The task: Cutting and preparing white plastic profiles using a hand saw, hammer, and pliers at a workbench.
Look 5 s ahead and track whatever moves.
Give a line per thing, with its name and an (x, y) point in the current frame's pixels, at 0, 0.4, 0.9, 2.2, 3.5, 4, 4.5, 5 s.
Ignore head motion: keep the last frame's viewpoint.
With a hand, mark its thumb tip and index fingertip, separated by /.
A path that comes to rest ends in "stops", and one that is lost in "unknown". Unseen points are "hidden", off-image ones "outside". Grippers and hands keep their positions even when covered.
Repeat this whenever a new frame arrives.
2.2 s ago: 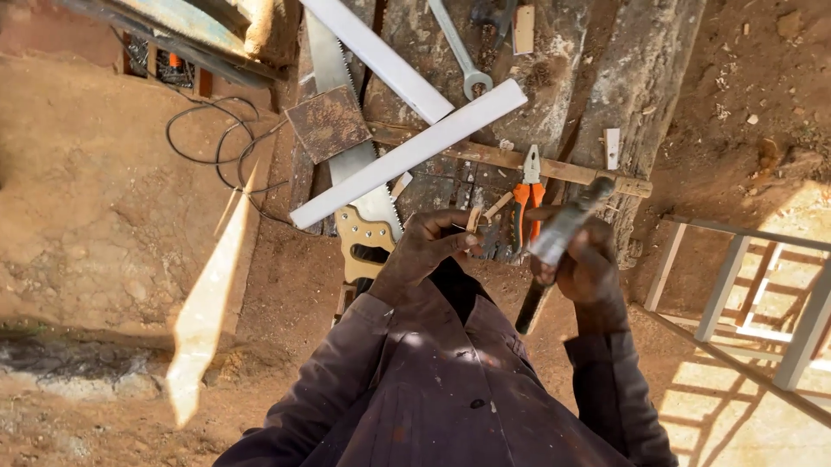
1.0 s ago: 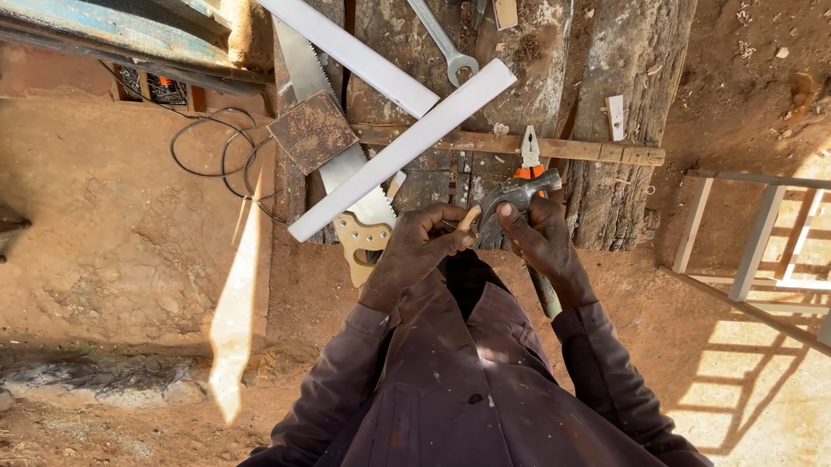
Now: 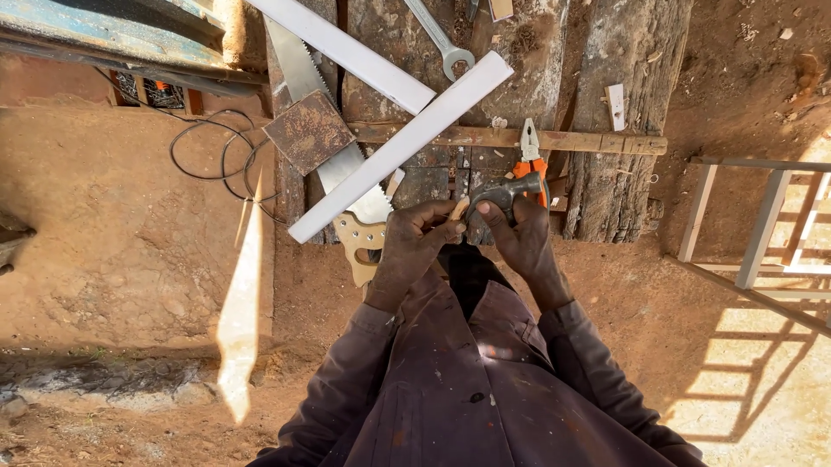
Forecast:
claw hammer with green grip: (519, 233) (519, 234) (507, 220) (526, 246) (498, 237) (506, 222) (514, 221) (517, 215)
small wood offcut with white tip: (458, 209) (463, 224) (458, 196) (446, 158) (458, 158) (458, 165) (456, 157) (455, 153)
left hand: (461, 221)/(461, 205) (459, 231)/(458, 210) (456, 205)/(453, 186) (437, 166)/(440, 156) (445, 168)/(447, 170) (442, 169)/(447, 171) (450, 170)/(442, 153) (447, 172)/(441, 159)
right hand: (470, 201)/(493, 230) (481, 215)/(501, 241) (476, 197)/(497, 226) (516, 206)/(514, 215) (488, 197)/(479, 215) (495, 188)/(488, 204) (512, 200)/(497, 225) (516, 199)/(499, 221)

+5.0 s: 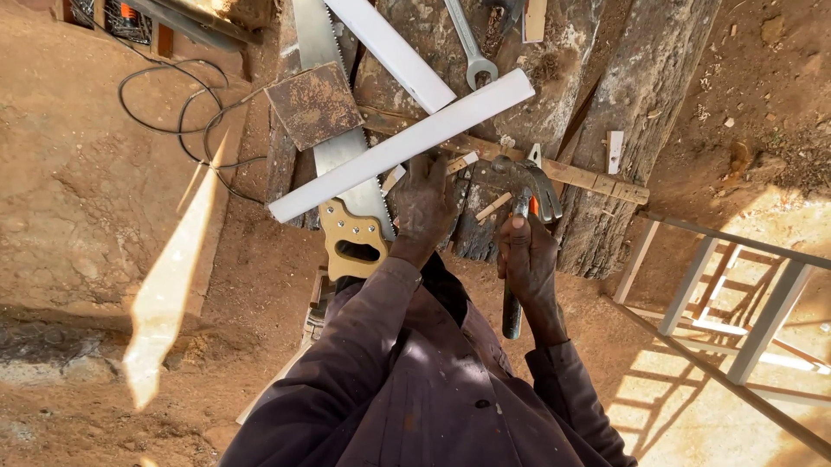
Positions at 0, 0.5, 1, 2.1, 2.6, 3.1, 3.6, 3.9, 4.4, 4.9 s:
claw hammer with green grip: (518, 236) (510, 233) (590, 259) (756, 365) (583, 291) (529, 253) (495, 230) (497, 234) (495, 234) (514, 236)
right hand: (521, 221)/(498, 239) (516, 214)/(495, 229) (506, 238)/(516, 252) (614, 333)/(589, 316) (580, 278)/(558, 292) (541, 244)/(524, 253) (509, 232)/(521, 244) (500, 234)/(514, 239) (504, 235)/(516, 240) (514, 235)/(517, 250)

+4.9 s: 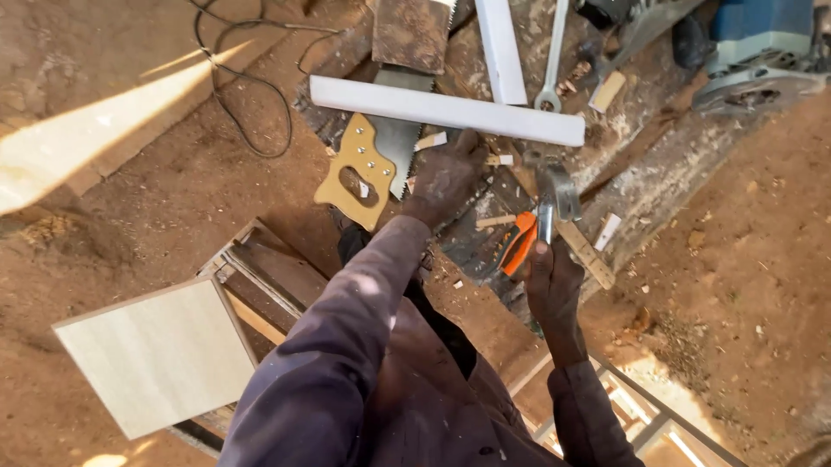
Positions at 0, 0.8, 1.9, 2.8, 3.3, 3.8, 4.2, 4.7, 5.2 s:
claw hammer with green grip: (545, 233) (619, 186) (628, 214) stops
orange-handled pliers: (525, 231) (525, 231) (573, 397) (554, 411) (574, 456) (595, 396) (567, 392) (536, 382) (501, 352)
small wood offcut with white tip: (499, 161) (478, 153) (463, 220) (423, 209) stops
left hand: (478, 191)/(478, 170) (491, 161)/(483, 156) (524, 331)/(539, 309) (569, 389)/(552, 384) (352, 230)/(352, 243) (638, 434)/(624, 422) (554, 317)/(549, 332) (561, 331)/(545, 343) (495, 284)/(486, 298)
right hand: (536, 239)/(521, 261) (610, 209)/(629, 204) (573, 458)/(553, 440) (557, 464)/(548, 444) outside (598, 445)/(585, 448) (578, 434)/(564, 437) (546, 421)/(531, 417) (511, 397)/(519, 375)

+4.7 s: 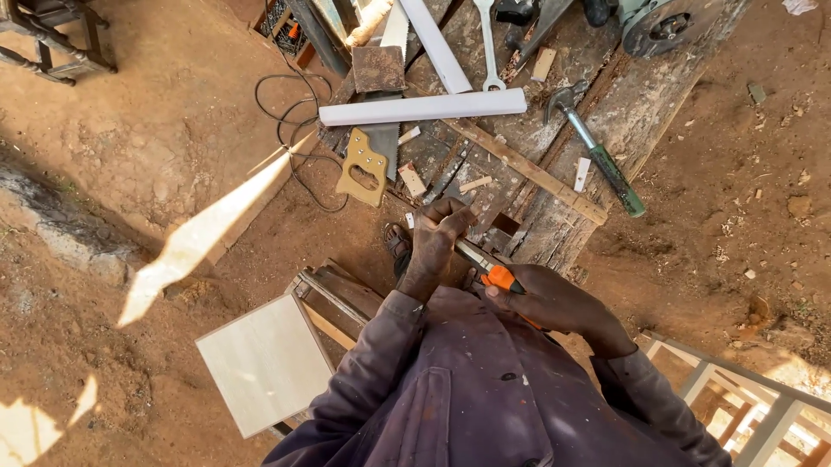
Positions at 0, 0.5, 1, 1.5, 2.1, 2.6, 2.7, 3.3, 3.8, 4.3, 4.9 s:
orange-handled pliers: (495, 272) (475, 265) (597, 266) (472, 265) (370, 195) (379, 198) (372, 197) (364, 171) (371, 162) (492, 190) (477, 172)
left hand: (479, 207)/(473, 221) (450, 205)/(448, 219) (240, 232)/(249, 249) (260, 185)/(263, 200) (320, 141)/(320, 144) (338, 135)/(342, 140) (336, 136)/(340, 141) (316, 120)/(326, 135) (366, 128)/(367, 140) (325, 138)/(334, 146) (287, 106)/(298, 110)
right hand: (489, 283)/(493, 298) (478, 290)/(489, 277) (579, 281)/(598, 298) (453, 280)/(474, 284) (350, 207)/(373, 209) (362, 215)/(384, 217) (358, 212)/(382, 217) (329, 189)/(352, 195) (344, 166)/(359, 158) (465, 197)/(478, 197) (463, 182)/(485, 177)

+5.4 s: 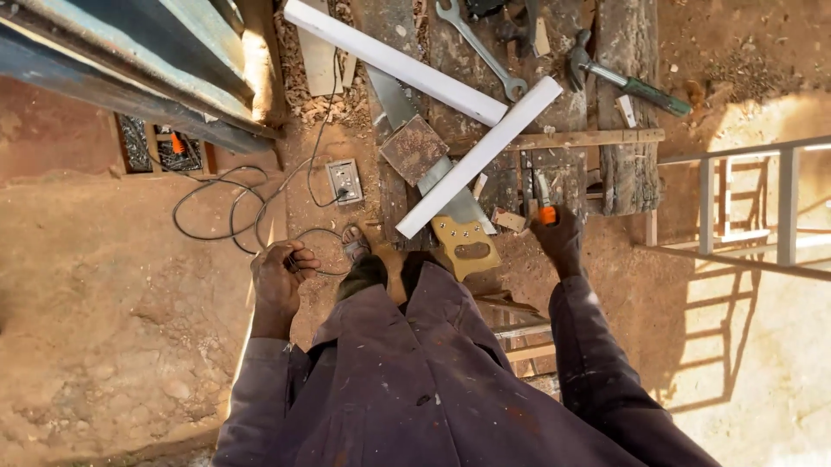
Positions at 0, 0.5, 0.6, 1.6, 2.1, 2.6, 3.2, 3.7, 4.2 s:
orange-handled pliers: (547, 210) (520, 221) (533, 227) (497, 170) (521, 188) (556, 199) (612, 104) (533, 17) (580, 150)
left hand: (288, 248)/(298, 246) (326, 250)/(337, 250) (324, 249)/(334, 248) unknown
right hand: (534, 221)/(543, 213) (507, 227)/(516, 219) (517, 229)/(526, 230) (488, 194)/(511, 165) (507, 189)/(524, 192) (541, 200)/(558, 205) (605, 120)/(621, 114) (535, 31)/(544, 34) (564, 154)/(568, 161)

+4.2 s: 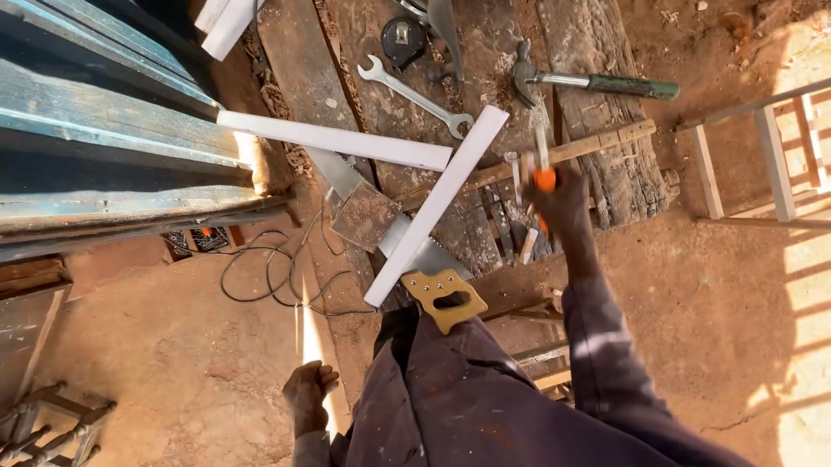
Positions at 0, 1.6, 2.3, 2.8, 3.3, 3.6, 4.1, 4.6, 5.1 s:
orange-handled pliers: (544, 175) hidden hidden hidden (485, 360) (536, 321) (612, 305) (515, 317) (423, 355)
white plastic profile: (436, 206) (436, 206) (436, 206) (436, 206) (436, 206) (439, 181) (449, 211) (377, 295) (308, 360)
left hand: (317, 366)/(322, 364) (236, 344)/(246, 338) (186, 278)/(163, 289) (289, 313)/(290, 313) (300, 246)/(303, 266) (432, 212)/(415, 202) (456, 247)/(422, 222) (370, 332)/(369, 311) (300, 381)/(299, 360)

